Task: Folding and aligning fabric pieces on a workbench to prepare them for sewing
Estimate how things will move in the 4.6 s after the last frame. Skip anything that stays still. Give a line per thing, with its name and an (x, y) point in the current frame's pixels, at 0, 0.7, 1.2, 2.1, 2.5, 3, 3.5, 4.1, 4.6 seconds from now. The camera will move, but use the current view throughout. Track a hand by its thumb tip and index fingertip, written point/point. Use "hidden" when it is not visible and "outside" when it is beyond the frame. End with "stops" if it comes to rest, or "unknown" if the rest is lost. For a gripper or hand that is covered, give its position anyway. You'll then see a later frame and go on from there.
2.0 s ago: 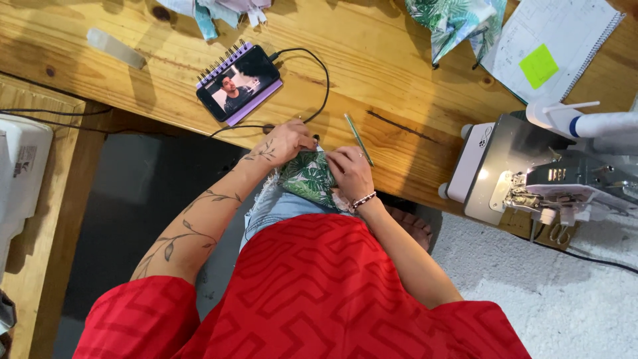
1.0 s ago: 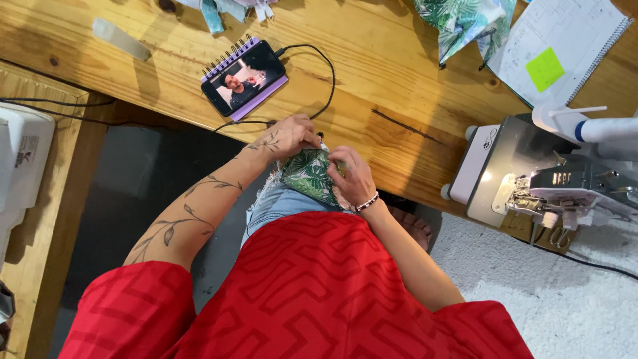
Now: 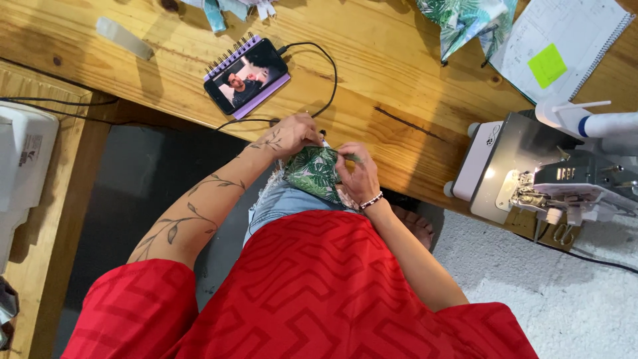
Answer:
green leaf-print and pink fabric pouch: (312, 173) (310, 173) (311, 173) (307, 174) (316, 173) (316, 171) (323, 171) (301, 178) (295, 179)
green pen: (345, 155) (338, 159) (343, 155) (330, 161) (378, 127) (372, 113) stops
small white paper triangle: (325, 144) (326, 143) (325, 143) (323, 143) (324, 143) (326, 130) (318, 121) stops
left hand: (319, 142)/(322, 146) (322, 144)/(322, 147) (320, 143)/(323, 146) (315, 143)/(322, 147) (318, 142)/(323, 147) (322, 128)/(326, 127) (315, 167)/(311, 161) (284, 175)/(287, 174) (277, 169)/(282, 168)
right hand: (339, 156)/(339, 151) (328, 160)/(329, 152) (333, 156)/(334, 153) (320, 160)/(318, 156) (368, 130)/(369, 124) (329, 159)/(337, 145) (337, 159)/(338, 154) (311, 169)/(312, 158) (308, 163)/(308, 156)

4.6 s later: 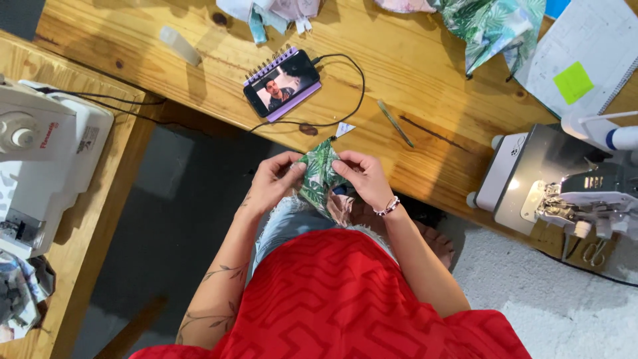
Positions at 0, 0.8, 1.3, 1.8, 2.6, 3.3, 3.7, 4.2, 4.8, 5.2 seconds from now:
green leaf-print and pink fabric pouch: (320, 177) (345, 186) (337, 179) (322, 195) (296, 197) (310, 207) (329, 199) (334, 189) (327, 194) (339, 184)
left hand: (305, 166)/(309, 166) (356, 203)/(349, 205) (350, 253)/(363, 224) (312, 152)/(310, 145) (290, 159)/(287, 153) (318, 189)/(310, 183) (325, 193)/(314, 189) (333, 162)/(333, 148) (317, 170)/(319, 173) (328, 163)/(324, 162)
right hand: (333, 164)/(333, 158) (365, 138)/(363, 128) (347, 160)/(343, 141) (326, 178)/(326, 165) (307, 204)/(312, 195) (321, 190)/(319, 170) (337, 190)/(344, 187) (341, 167)/(338, 151) (334, 180)/(335, 181) (346, 169)/(349, 168)

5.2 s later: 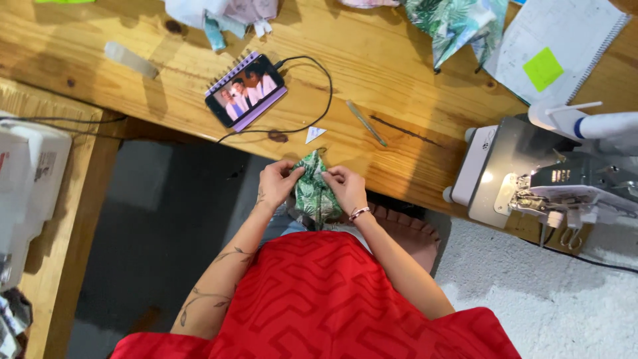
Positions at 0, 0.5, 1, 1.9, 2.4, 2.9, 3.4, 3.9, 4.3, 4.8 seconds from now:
small white paper triangle: (314, 134) (314, 134) (312, 133) (316, 150) stops
left hand: (301, 169)/(297, 169) (308, 163)/(318, 161) (302, 163)/(316, 151) (305, 164)/(310, 146) (304, 164)/(305, 160) (305, 163)/(305, 158) (312, 153)/(314, 150) stops
right hand: (320, 174)/(325, 172) (332, 152)/(334, 157) (318, 135)/(319, 125) (320, 154)/(321, 148) (323, 158)/(318, 153) (322, 159)/(315, 151) (321, 159)/(315, 154) (323, 171)/(316, 162) (326, 173)/(319, 163) (327, 171)/(321, 155)

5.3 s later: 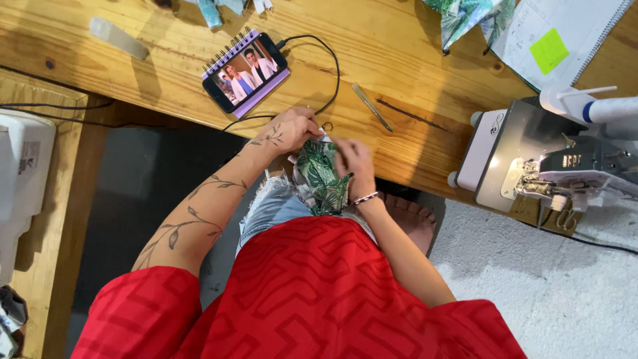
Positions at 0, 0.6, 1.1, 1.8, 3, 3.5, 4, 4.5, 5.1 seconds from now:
green pen: (373, 108) (367, 136) (341, 157) (339, 157) (340, 150) (324, 156) (333, 155) (337, 152) (391, 124)
right hand: (342, 148)/(337, 132) (351, 138)/(351, 135) (331, 157)/(331, 147) (336, 156)/(332, 148) (331, 149)/(329, 145) (323, 157)/(320, 148) (325, 152)/(321, 147) (329, 152)/(326, 147) (370, 125)/(371, 121)

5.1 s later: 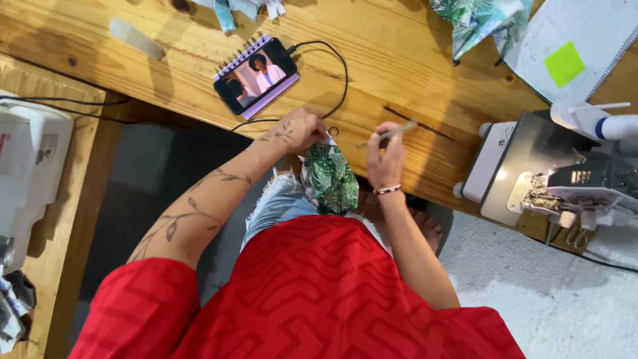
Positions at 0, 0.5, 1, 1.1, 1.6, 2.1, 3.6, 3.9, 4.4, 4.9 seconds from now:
green leaf-print and pink fabric pouch: (330, 177) (335, 174) (332, 183) (332, 186) (327, 194) (329, 195) (341, 259) (342, 216) (342, 210) (373, 220)
small white paper triangle: (328, 139) (325, 110) stops
left hand: (323, 140)/(325, 139) (328, 157)/(311, 145) (321, 170)/(316, 167) (322, 171)/(318, 169) (319, 175)/(317, 170) (320, 177)/(319, 171) (337, 236)/(340, 228) (349, 203)/(346, 185) (350, 201)/(347, 186) (404, 313)/(408, 298)
right hand: (373, 132)/(375, 129) (354, 144)/(362, 135) (335, 163)/(335, 163) (334, 165)/(335, 166) (331, 175)/(331, 174) (331, 180)/(332, 176) (369, 217)/(374, 214) (361, 178)/(356, 177) (367, 174)/(361, 167) (398, 161)/(368, 139)

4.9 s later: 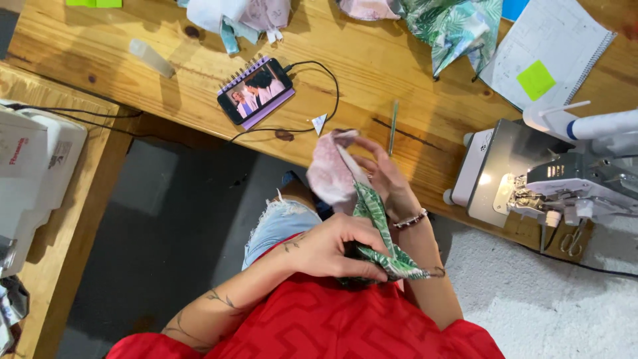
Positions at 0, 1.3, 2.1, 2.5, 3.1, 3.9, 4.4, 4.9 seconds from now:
green leaf-print and pink fabric pouch: (361, 204) (267, 183) (234, 257) (246, 270) (227, 264) (183, 265) (190, 259) (192, 261)
left hand: (389, 281)/(392, 267) (248, 251)/(256, 237) (172, 319)/(179, 312) (190, 343)/(197, 313) (185, 339)/(188, 304) (176, 275)/(172, 271) (183, 263)/(177, 259) (179, 257)/(177, 250)
right hand: (384, 152)/(358, 139) (284, 147)/(319, 130) (310, 213)/(306, 205) (312, 230)/(312, 225) (279, 234)/(282, 229) (192, 285)/(201, 245) (199, 261)/(214, 247) (221, 261)/(226, 257)

